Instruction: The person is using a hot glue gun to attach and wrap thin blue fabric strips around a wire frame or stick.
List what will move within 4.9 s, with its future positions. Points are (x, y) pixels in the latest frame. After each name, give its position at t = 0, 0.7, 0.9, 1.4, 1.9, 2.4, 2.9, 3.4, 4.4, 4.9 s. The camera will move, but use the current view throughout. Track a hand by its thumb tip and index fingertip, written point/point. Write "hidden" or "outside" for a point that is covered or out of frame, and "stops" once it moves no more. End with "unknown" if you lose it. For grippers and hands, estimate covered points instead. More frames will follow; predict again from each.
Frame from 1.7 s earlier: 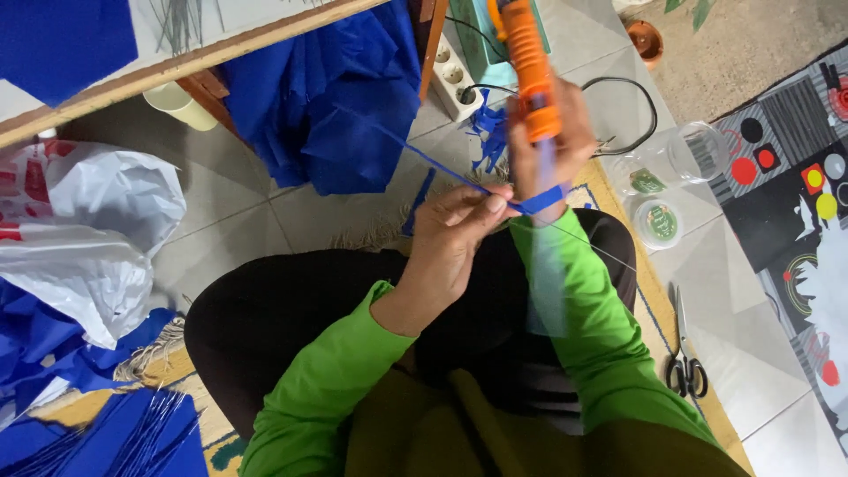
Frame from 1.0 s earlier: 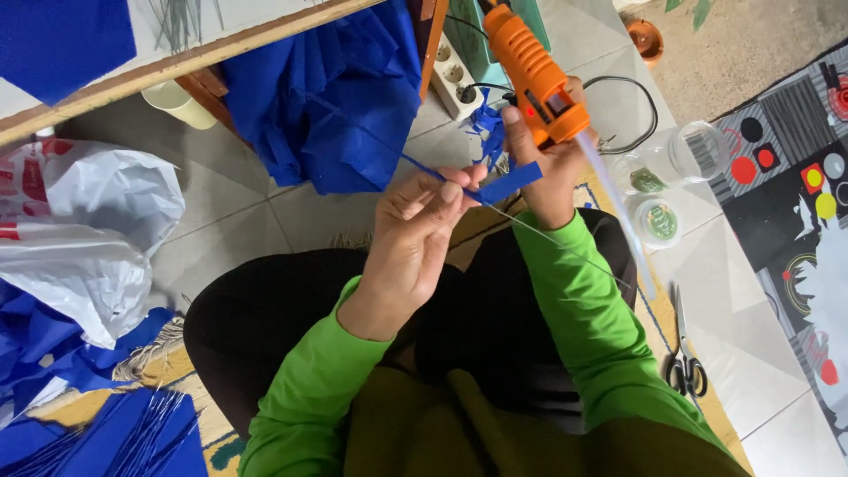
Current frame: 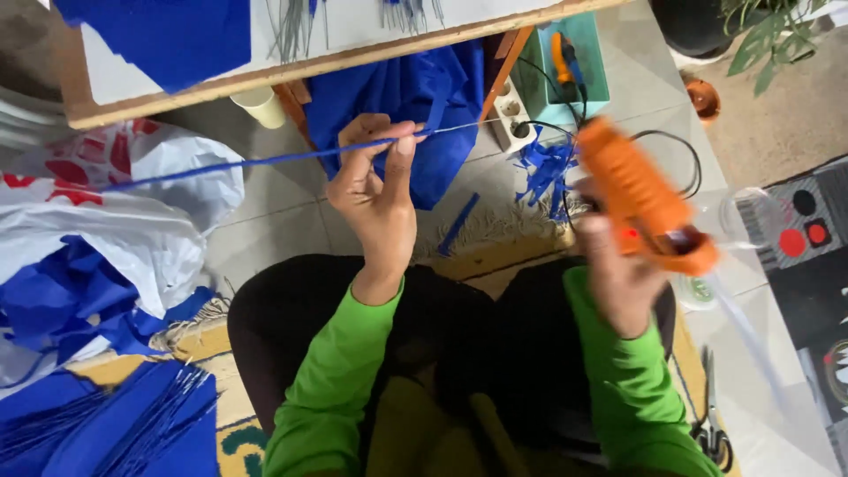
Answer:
orange hot glue gun: (639, 192) (552, 206) (552, 208) (554, 205) (552, 209) (601, 184) (571, 197) (566, 206) stops
wire wrapped in blue fabric strip: (298, 156) (322, 179) (325, 180) (329, 186) (336, 193) (308, 155) (322, 167) (323, 184) (338, 194) (338, 193)
left hand: (405, 135)/(413, 128) (429, 141)/(442, 136) (433, 144)/(443, 138) (430, 143)/(443, 138) (434, 144)/(446, 137) (415, 139)/(420, 133) (430, 145)/(438, 140) (438, 150)/(445, 147) (440, 147)/(455, 139) (439, 145)/(454, 137)
right hand: (637, 237)/(624, 213) (513, 220)/(547, 209) (508, 213)/(538, 215) (519, 211)/(544, 217) (522, 212)/(547, 222) (553, 210)/(582, 207) (533, 214)/(552, 230) (518, 221)/(551, 215) (527, 215)/(557, 215) (534, 215)/(560, 216)

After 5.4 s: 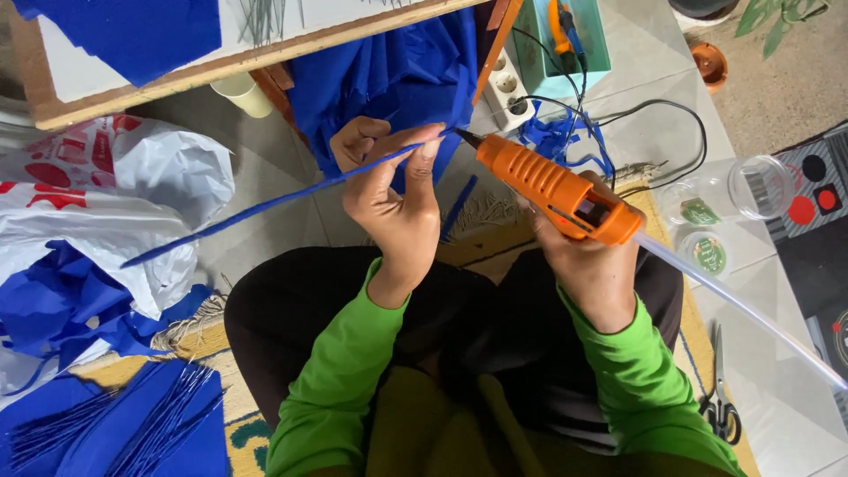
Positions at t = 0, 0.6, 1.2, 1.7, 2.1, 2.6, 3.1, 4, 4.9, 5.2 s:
orange hot glue gun: (553, 189) (548, 190) (600, 171) (659, 171) (820, 168) (586, 154) (563, 169) (553, 178) (656, 120) (657, 76)
wire wrapped in blue fabric strip: (314, 188) (307, 181) (290, 128) (294, 125) (302, 126) (290, 112) (285, 124) (292, 137) (284, 113) (383, 94)
left hand: (423, 136)/(436, 125) (420, 133)/(434, 125) (411, 130)/(418, 133) (417, 126)/(425, 133) (398, 119)/(408, 133) (411, 117)/(424, 124) (412, 121)/(423, 115) (420, 125)/(430, 117) (397, 122)/(400, 137) (452, 140)/(452, 155)
right hand: (536, 197)/(560, 202) (536, 201)/(557, 199) (554, 193)/(571, 177) (661, 193)/(723, 151) (794, 174)/(786, 132) (536, 185)/(549, 157) (525, 189)/(544, 167) (530, 190)/(550, 184) (619, 145)/(647, 138) (634, 75)/(676, 81)

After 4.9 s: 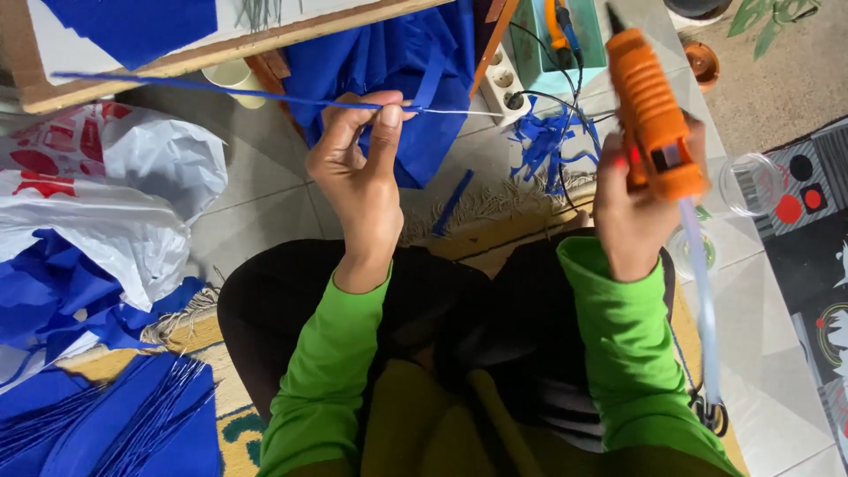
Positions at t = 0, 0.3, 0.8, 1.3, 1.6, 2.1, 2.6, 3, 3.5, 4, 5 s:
orange hot glue gun: (652, 113) (652, 70) (554, 96) (565, 96) (567, 98) (565, 101) (571, 105) (629, 88) (539, 169) (533, 179) (533, 174)
wire wrapped in blue fabric strip: (281, 98) (382, 81) (501, 123) (530, 124) (525, 127) (511, 133) (521, 133) (413, 100) (280, 88) (272, 110) (271, 121)
left hand: (395, 110)/(398, 125) (450, 130)/(450, 144) (537, 188)/(539, 192) (544, 192)/(537, 194) (545, 190)/(537, 196) (539, 192)/(536, 205) (542, 208)/(538, 210) (457, 138)/(459, 141) (413, 116)/(412, 131) stops
right hand: (615, 137)/(642, 130) (630, 69)/(672, 75) (601, 91)/(620, 63) (622, 103)/(625, 64) (611, 89)/(626, 68) (599, 114)/(631, 97) (588, 109)/(624, 78) (603, 97)/(644, 75) (510, 197)/(522, 184) (497, 203)/(527, 194) (506, 194)/(521, 188)

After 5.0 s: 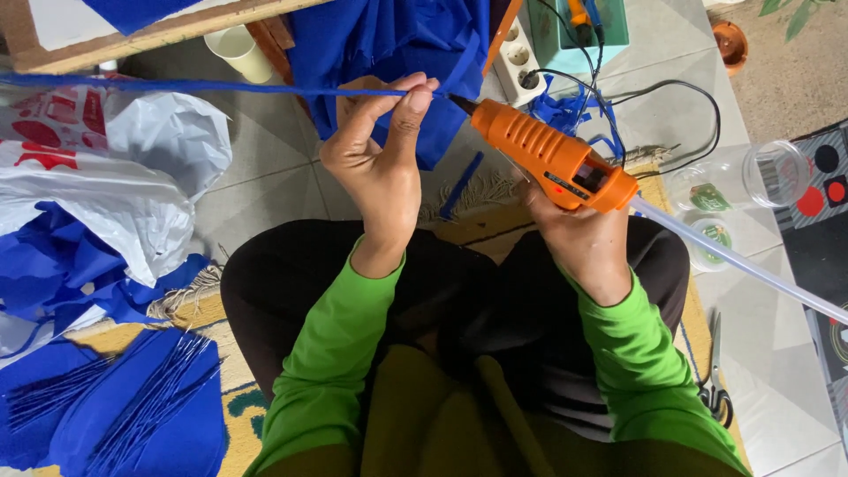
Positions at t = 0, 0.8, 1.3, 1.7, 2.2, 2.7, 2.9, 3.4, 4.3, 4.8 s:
orange hot glue gun: (549, 155) (761, 2) outside hidden hidden hidden hidden hidden hidden hidden
wire wrapped in blue fabric strip: (272, 89) (204, 60) (154, 36) (268, 18) (367, 35) (415, 54) (419, 55) (445, 56) (442, 59) (468, 61)
left hand: (426, 94)/(422, 103) (334, 69)/(330, 71) (294, 51)/(292, 57) (385, 62)/(385, 74) (477, 113)/(473, 123) (497, 111)/(496, 118) (499, 108)/(493, 121) (505, 99)/(508, 98) (493, 101)/(474, 109) (497, 101)/(502, 78)
right hand: (519, 175)/(535, 170) (731, 37)/outside outside unknown

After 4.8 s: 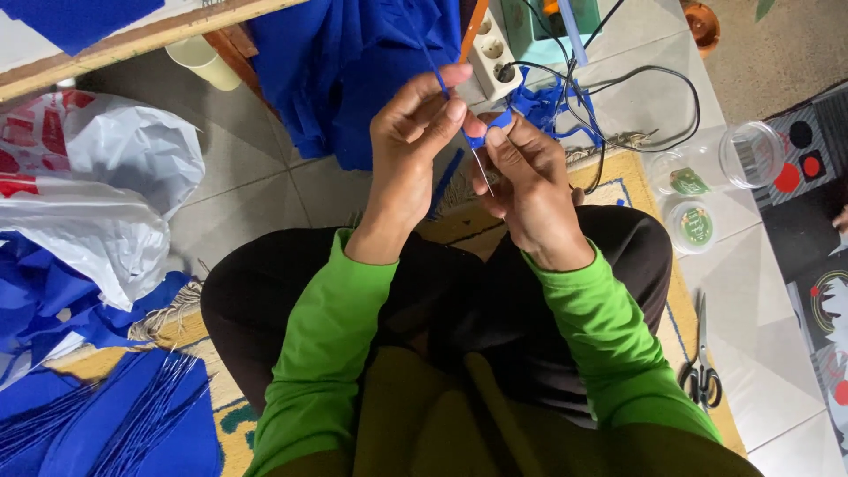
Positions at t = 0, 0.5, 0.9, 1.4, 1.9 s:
wire wrapped in blue fabric strip: (432, 66) (433, 73) (420, 65) (412, 62) (423, 66)
left hand: (464, 105)/(468, 81) (462, 120)/(473, 98) (464, 113)/(455, 112) (459, 107)/(449, 109) (459, 105)/(444, 108)
right hand: (489, 130)/(471, 134) (498, 128)/(485, 142) (499, 132)/(487, 143) (501, 139)/(480, 132) (494, 140)/(476, 133)

